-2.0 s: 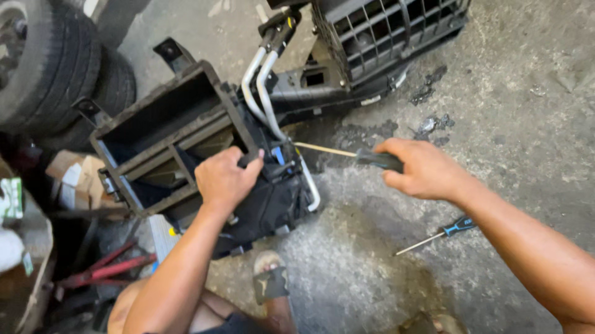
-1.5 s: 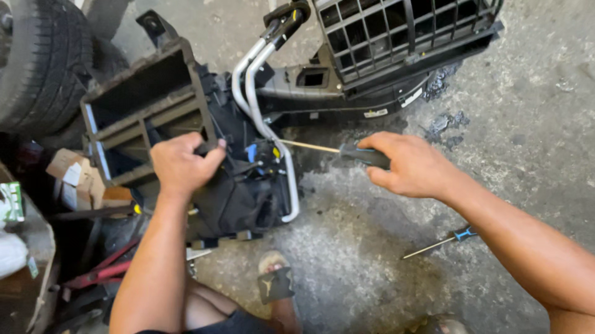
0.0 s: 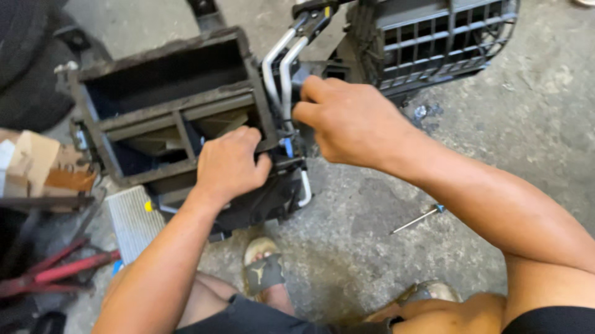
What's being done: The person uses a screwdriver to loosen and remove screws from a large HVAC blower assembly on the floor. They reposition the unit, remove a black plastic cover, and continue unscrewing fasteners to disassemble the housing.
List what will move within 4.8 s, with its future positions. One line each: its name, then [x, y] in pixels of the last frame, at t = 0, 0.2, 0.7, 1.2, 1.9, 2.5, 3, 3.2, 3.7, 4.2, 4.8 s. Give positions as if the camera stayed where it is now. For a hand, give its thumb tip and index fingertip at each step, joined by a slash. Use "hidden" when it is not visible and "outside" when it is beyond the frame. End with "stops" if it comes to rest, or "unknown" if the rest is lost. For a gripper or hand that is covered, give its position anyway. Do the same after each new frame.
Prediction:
screwdriver with dark handle and blue collar: hidden [306, 119] [310, 148] [303, 148] [304, 153] [301, 152] [302, 151] [303, 150] [306, 149] [306, 150] [472, 108]
left hand: [266, 156]/[254, 147] [264, 157]/[251, 149] [263, 157]/[252, 150] [262, 158]/[251, 151] [264, 158]/[253, 152] [265, 157]/[253, 151] [264, 157]/[253, 150] [264, 157]/[252, 150] [264, 158]/[251, 151] [264, 158]/[252, 151] [257, 165]/[243, 148]
right hand: [320, 128]/[308, 120] [313, 130]/[320, 110] [315, 167]/[324, 148] [307, 172]/[307, 158] [307, 179]/[306, 174] [309, 169]/[305, 171] [314, 161]/[309, 166] [308, 168]/[308, 170] [320, 159]/[315, 162] [309, 170]/[310, 170] [522, 148]/[514, 112]

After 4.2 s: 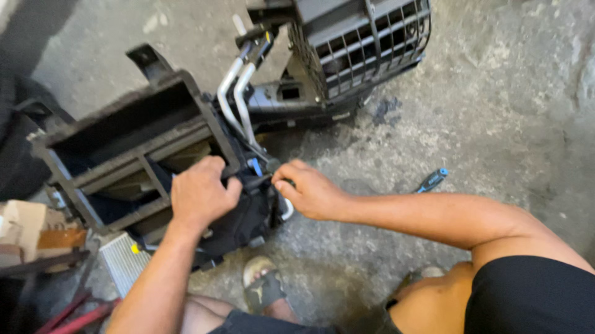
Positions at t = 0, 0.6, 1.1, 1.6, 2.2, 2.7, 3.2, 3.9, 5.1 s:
black HVAC blower assembly: [237, 125] [235, 131] [227, 135] [228, 131] [228, 131] [228, 131] [228, 131] [233, 125] [200, 104]
screwdriver with dark handle and blue collar: [270, 163] [408, 96] [399, 156] [354, 152] [320, 181] hidden hidden [376, 72] [374, 61]
left hand: [234, 178]/[221, 174] [230, 186]/[214, 173] [223, 193]/[207, 180] [255, 229]/[252, 219] [313, 239]/[307, 206] [68, 255]/[63, 260] [102, 269]/[89, 266] [244, 148]/[210, 125] [140, 56]/[128, 53]
right hand: [276, 181]/[278, 181] [458, 123]/[443, 92] [419, 157]/[406, 147] [369, 143]/[366, 141] [317, 219]/[313, 216] [223, 220]/[219, 207] [241, 181]/[246, 175] [349, 85]/[356, 80] [351, 82]/[355, 77]

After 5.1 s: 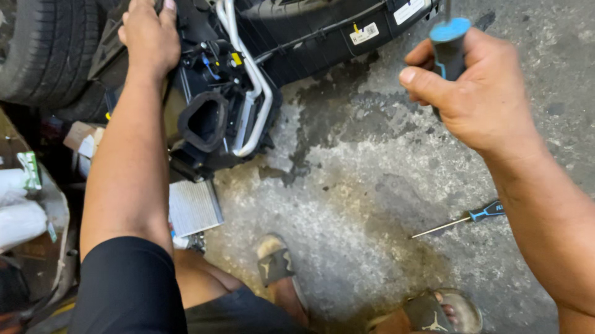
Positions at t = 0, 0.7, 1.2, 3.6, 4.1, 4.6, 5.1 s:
black HVAC blower assembly: [242, 60] [238, 65] [242, 76] [252, 47] [250, 44] [262, 29] [239, 28]
screwdriver with dark handle and blue collar: [449, 42] [443, 81] [424, 84] [235, 220] stops
screwdriver with blue and black handle: [468, 218] [468, 218] [468, 218] [468, 218] [468, 218] [481, 213] [342, 180]
left hand: [169, 4]/outside [155, 36]/[140, 35] [153, 65]/[138, 73] [137, 71]/[105, 73] [125, 81]/[120, 77] [128, 77]/[132, 77] [104, 77]/[101, 80]
right hand: [402, 72]/[413, 62] [412, 125]/[409, 90] [402, 127]/[396, 106] [247, 137]/[251, 112] [243, 119]/[237, 85] [527, 207]/[522, 179] [361, 195]/[363, 187]

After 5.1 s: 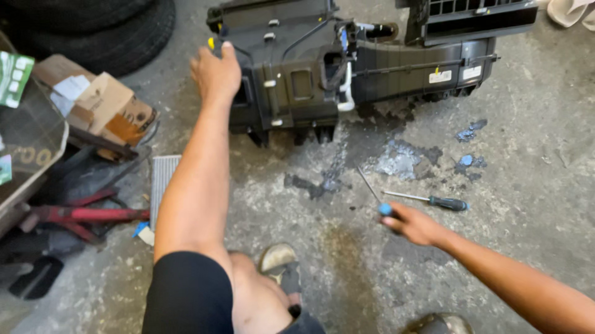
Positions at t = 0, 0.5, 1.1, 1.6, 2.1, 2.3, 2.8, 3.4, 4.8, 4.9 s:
screwdriver with blue and black handle: [382, 206] [327, 186] [325, 189] [325, 186] [324, 188] [324, 188] [326, 188] [323, 184] [316, 185] [314, 185]
left hand: [228, 43]/[209, 43] [327, 153]/[314, 158] [319, 157]/[313, 157] [321, 152]/[317, 156] [315, 155]/[313, 158] [316, 155]/[315, 157] [316, 154]/[315, 158] [318, 154]/[314, 157] [320, 137]/[321, 146] [320, 136]/[321, 145]
right hand: [387, 223]/[386, 218] [327, 203]/[322, 202] [325, 207]/[320, 205] [329, 203]/[314, 198] [328, 206]/[317, 203] [328, 205]/[317, 202] [330, 204]/[318, 202] [326, 204]/[320, 201] [313, 201]/[317, 190] [314, 201]/[311, 187]

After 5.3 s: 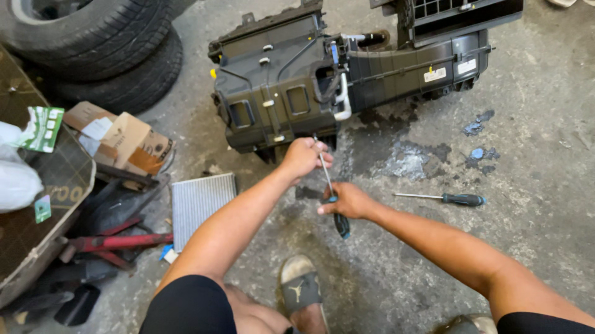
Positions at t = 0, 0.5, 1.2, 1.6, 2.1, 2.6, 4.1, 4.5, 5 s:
screwdriver with blue and black handle: [331, 189] [330, 189] [308, 193] [282, 195] [279, 190] [268, 194] [274, 195] [278, 194] [327, 187]
left hand: [323, 143]/[328, 149] [320, 136]/[322, 147] [257, 159]/[260, 162] [271, 158]/[275, 160] [268, 156]/[272, 159] [275, 160]/[276, 168] [270, 152]/[275, 161] [269, 145]/[275, 162] [195, 168]/[205, 176]
right hand: [323, 209]/[325, 198] [325, 185]/[324, 187] [302, 193]/[306, 195] [277, 190]/[281, 195] [274, 186]/[277, 190] [268, 202]/[263, 189] [271, 192]/[271, 196] [273, 183]/[272, 183] [320, 192]/[319, 187]

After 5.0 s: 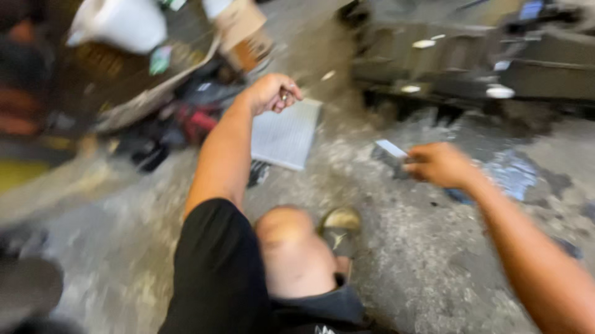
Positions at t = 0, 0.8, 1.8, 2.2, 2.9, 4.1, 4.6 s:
black HVAC blower assembly: [493, 51] [493, 51] [521, 55] [501, 54] [550, 40] [511, 62] [474, 64]
screwdriver with dark handle and blue collar: [532, 236] [532, 236] [532, 236] [532, 236] [509, 231] [466, 173] [450, 170]
screwdriver with blue and black handle: [428, 169] [464, 213] [500, 278] stops
left hand: [296, 88]/[301, 100] [270, 137]/[266, 128] [453, 120]/[525, 70] [451, 116]/[493, 82] [476, 85]/[520, 51] [483, 113]/[489, 99] [471, 98]/[465, 98]
right hand: [408, 170]/[406, 164] [450, 212]/[451, 212] [420, 140]/[429, 142] [415, 129]/[415, 134] [498, 235]/[499, 223] [436, 201]/[449, 186] [418, 197]/[425, 185]

